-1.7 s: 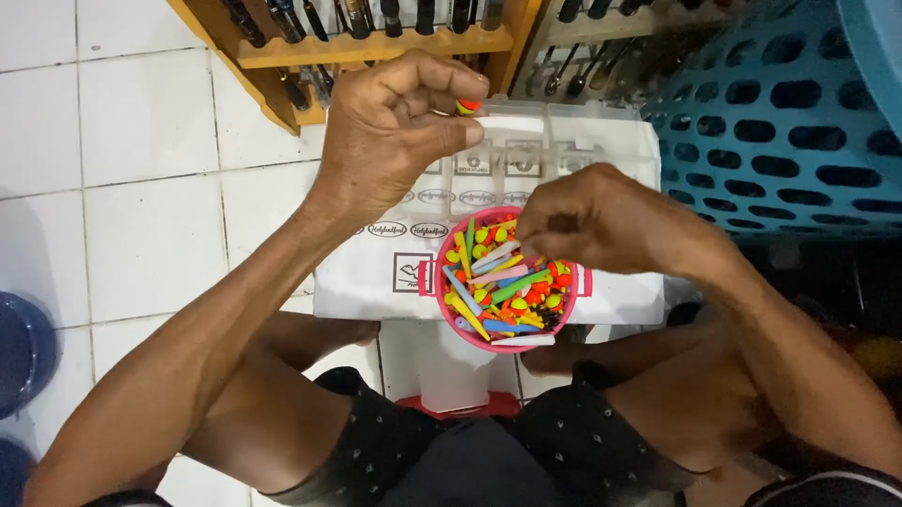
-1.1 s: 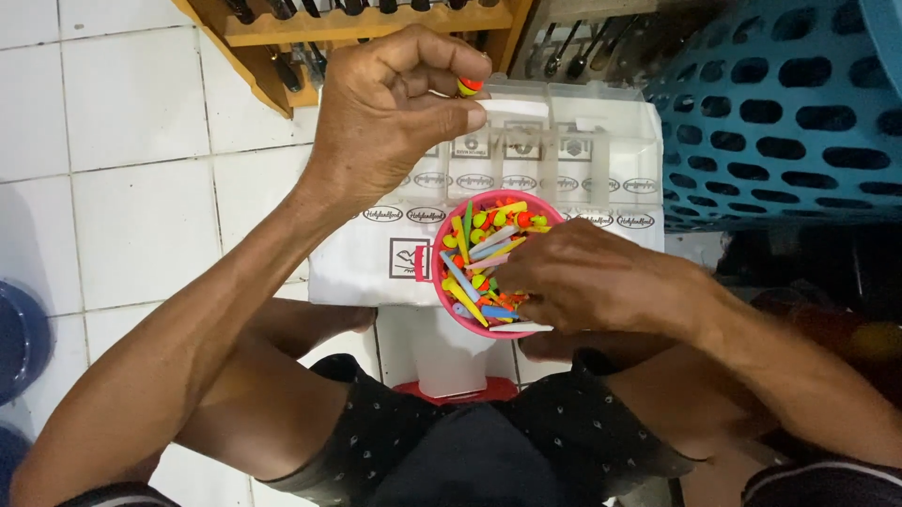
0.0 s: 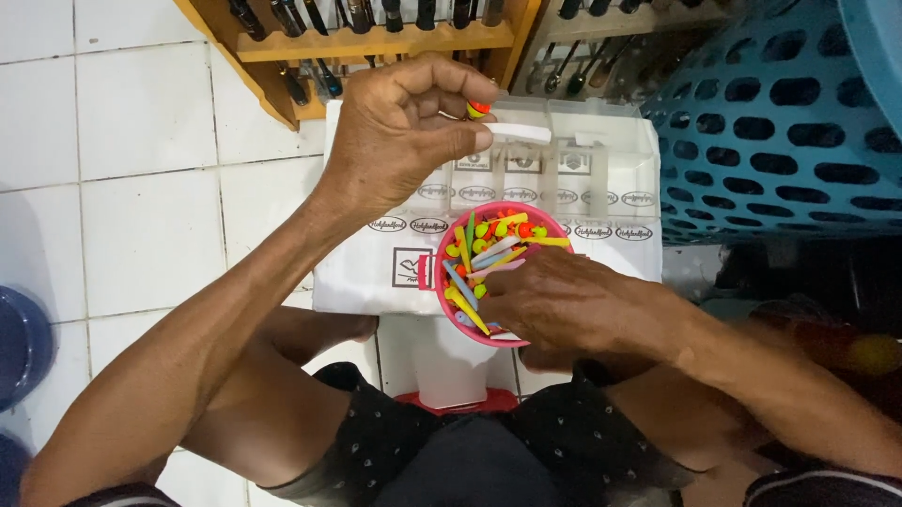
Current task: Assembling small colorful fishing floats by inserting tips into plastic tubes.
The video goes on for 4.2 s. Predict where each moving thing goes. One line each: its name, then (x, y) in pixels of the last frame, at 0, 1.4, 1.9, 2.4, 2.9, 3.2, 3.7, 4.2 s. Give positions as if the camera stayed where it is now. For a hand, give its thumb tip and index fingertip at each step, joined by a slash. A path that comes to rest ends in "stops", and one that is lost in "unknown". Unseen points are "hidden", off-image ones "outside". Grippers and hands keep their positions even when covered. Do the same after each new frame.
round orange and yellow float: (478, 108) (505, 125) (503, 124) (504, 126) (505, 129) (509, 130) (503, 114) (495, 105)
white plastic tube: (519, 132) (543, 151) (538, 150) (530, 151) (526, 153) (528, 152) (531, 141) (531, 131)
slim yellow float with orange striped tip: hidden (567, 121) (533, 132) (522, 138) (520, 140) (524, 139) (534, 125) (527, 113)
left hand: (494, 137)/(490, 98) (519, 159)/(518, 113) (519, 158)/(518, 114) (515, 154)/(521, 120) (518, 154)/(523, 121) (513, 148)/(525, 119) (510, 137)/(516, 104) (502, 128)/(507, 92)
right hand: (530, 348)/(506, 327) (596, 131)/(603, 105) (559, 143)/(566, 121) (543, 149)/(546, 135) (539, 157)/(539, 145) (539, 157)/(543, 140) (553, 149)/(560, 106) (553, 151)/(561, 102)

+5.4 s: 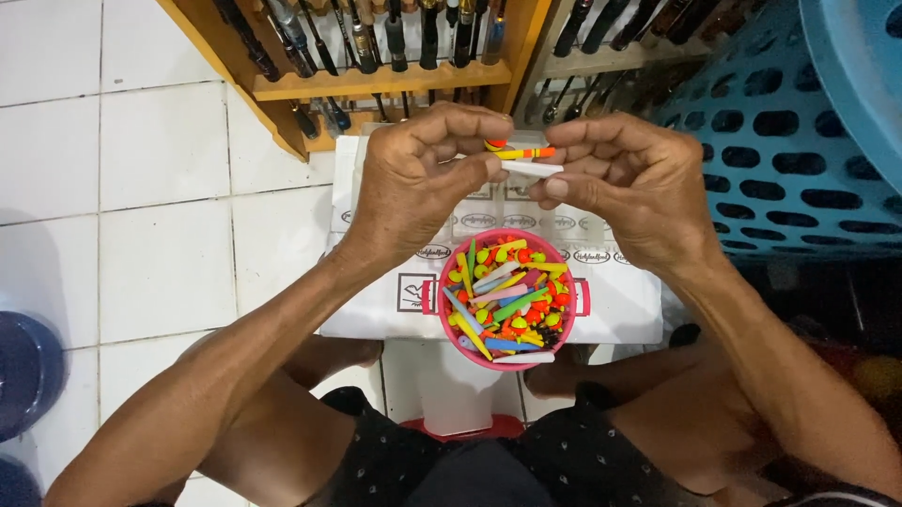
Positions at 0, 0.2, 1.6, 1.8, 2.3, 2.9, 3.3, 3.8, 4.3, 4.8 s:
right hand: (546, 189)/(551, 139) (544, 189)/(550, 138) (541, 188)/(547, 140) (543, 190)/(547, 142) (547, 179)/(545, 142) (562, 158)/(548, 139) (544, 183)/(553, 135) (536, 190)/(550, 135) (562, 153)/(550, 133) (586, 130)/(574, 134)

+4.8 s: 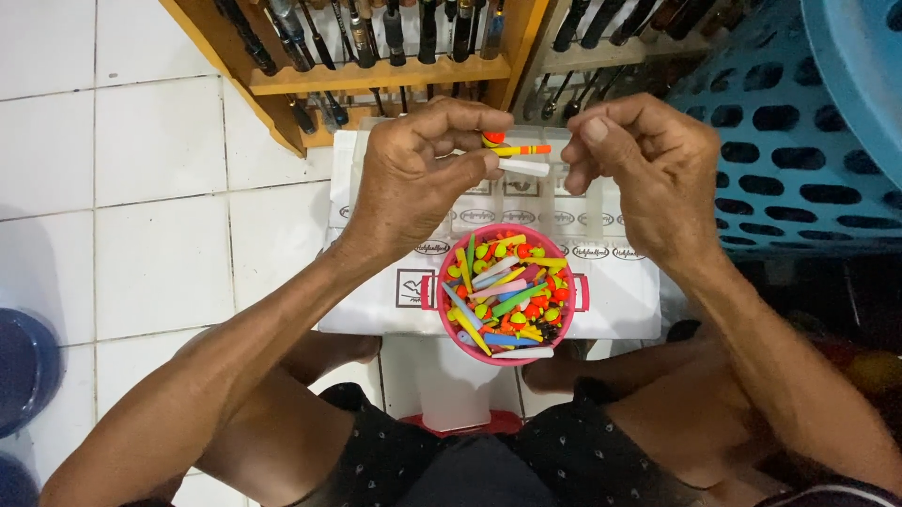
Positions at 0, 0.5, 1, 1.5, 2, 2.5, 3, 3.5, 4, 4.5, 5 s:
round orange and yellow float: (493, 138) (493, 138) (494, 139) (495, 139) (494, 139) (497, 143) (516, 175) (521, 180) (528, 189) hidden hidden
white plastic tube: (524, 166) (524, 167) (525, 168) (524, 167) (525, 168) (526, 171) (538, 206) (535, 213) (536, 221) stops
slim yellow float with orange striped tip: (521, 149) (521, 149) (522, 150) (523, 150) (523, 150) (525, 154) (526, 188) (533, 197) (542, 205) stops
left hand: (501, 161)/(505, 119) (503, 160)/(507, 119) (502, 161)/(506, 121) (503, 161)/(506, 121) (503, 160)/(507, 121) (504, 165)/(511, 125) (516, 191)/(530, 171) (520, 198)/(515, 180) (520, 203)/(523, 191) (519, 204)/(528, 194) (511, 203)/(534, 191)
right hand: (587, 123)/(575, 127) (597, 119)/(589, 112) (587, 127)/(579, 117) (583, 128)/(574, 120) (583, 130)/(570, 121) (568, 140)/(561, 127) (531, 182)/(533, 148) (534, 174)/(528, 154) (536, 174)/(534, 174) (541, 174)/(541, 174) (541, 173)/(543, 177)

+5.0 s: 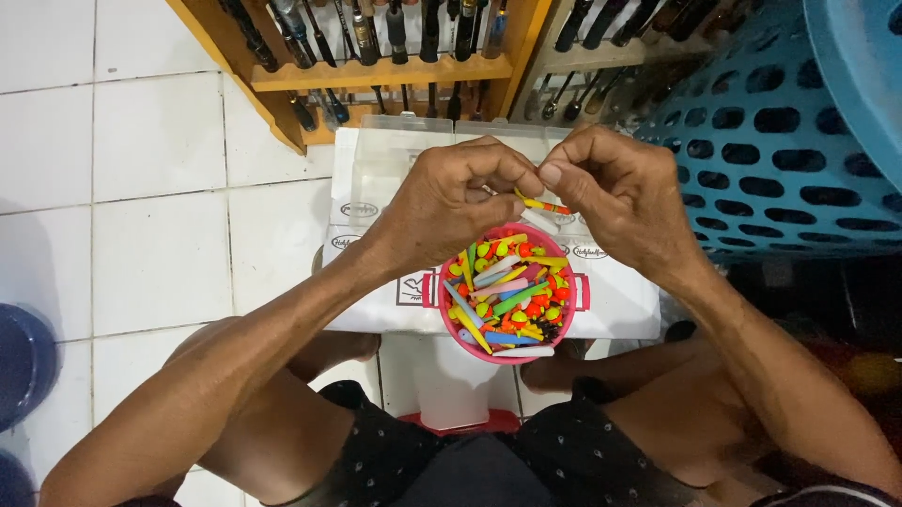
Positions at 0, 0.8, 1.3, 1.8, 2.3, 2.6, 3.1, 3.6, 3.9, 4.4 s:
right hand: (545, 171)/(547, 175) (544, 173)/(543, 171) (546, 172)/(545, 178) (547, 174)/(546, 177) (546, 172)/(547, 176) (548, 170)/(546, 177) (545, 170)/(544, 176) (548, 171)/(549, 175) (549, 169)/(549, 174) (561, 154)/(566, 164)

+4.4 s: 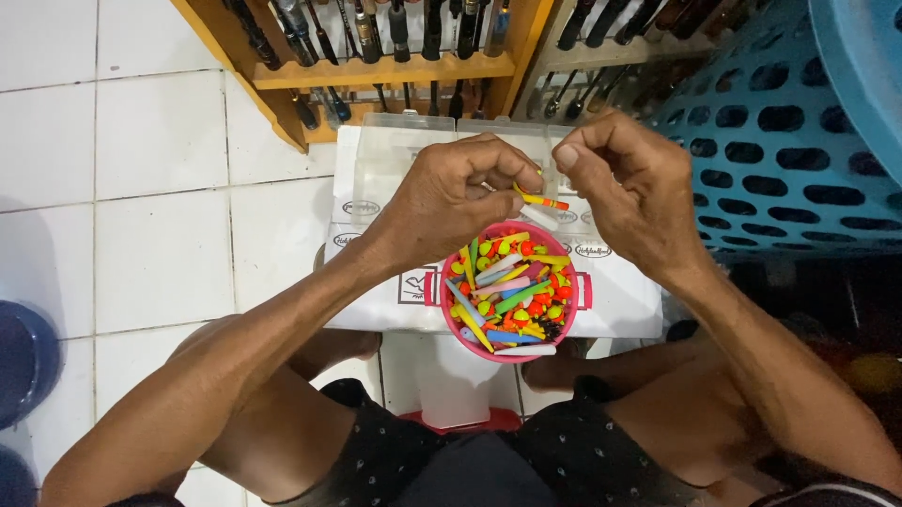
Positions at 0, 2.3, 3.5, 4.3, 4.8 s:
round orange and yellow float: (519, 187) (498, 146) (468, 139) stops
white plastic tube: (538, 217) (522, 174) (487, 164) stops
slim yellow float with orange striped tip: (545, 201) (525, 158) (489, 149) stops
left hand: (516, 197)/(536, 186) (501, 167)/(506, 141) (474, 154)/(477, 132) stops
right hand: (564, 152)/(569, 162) (713, 236)/(663, 230) (584, 223)/(575, 215) (544, 250)/(543, 243) (555, 251)/(567, 241)

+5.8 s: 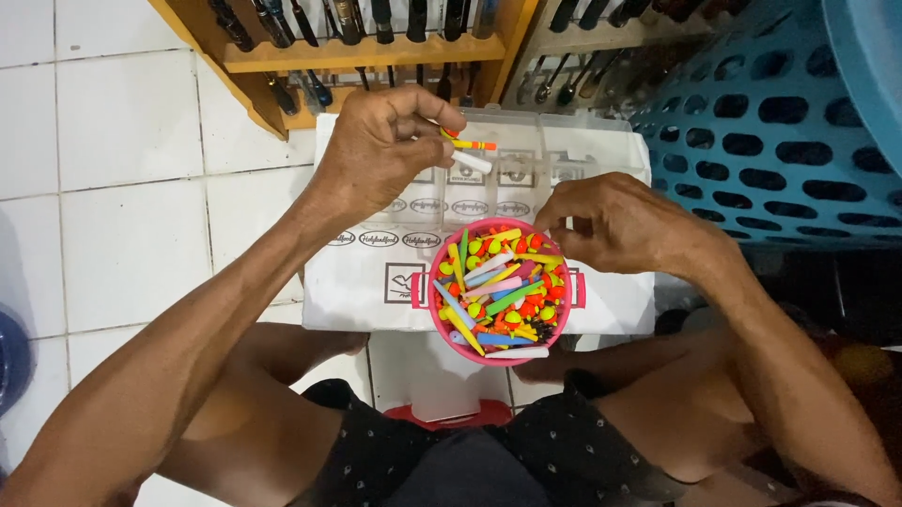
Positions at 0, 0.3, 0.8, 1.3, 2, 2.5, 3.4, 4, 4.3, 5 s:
round orange and yellow float: (450, 132) (449, 134) (450, 134) (451, 135) (450, 135) (450, 134) (464, 142) (490, 150) stops
white plastic tube: (472, 161) (470, 162) (471, 163) (471, 164) (472, 164) (471, 164) (486, 169) (518, 174) (520, 177) (516, 181)
slim yellow float with orange striped tip: (474, 145) (473, 145) (473, 148) (474, 148) (474, 147) (474, 147) (489, 152) (520, 157) stops
left hand: (456, 153)/(461, 126) (453, 154)/(459, 128) (454, 156)/(460, 130) (454, 156)/(461, 131) (456, 155)/(460, 130) (453, 155)/(461, 129) (468, 159)/(474, 134) (497, 168)/(498, 142) stops
right hand: (552, 240)/(538, 230) (553, 245)/(541, 240) (562, 229)/(545, 222) (562, 230)/(545, 218) (560, 231)/(543, 217) (557, 231)/(541, 216) (545, 213)/(535, 187) (533, 194)/(533, 145) (531, 196)/(533, 149) (525, 206)/(526, 152)

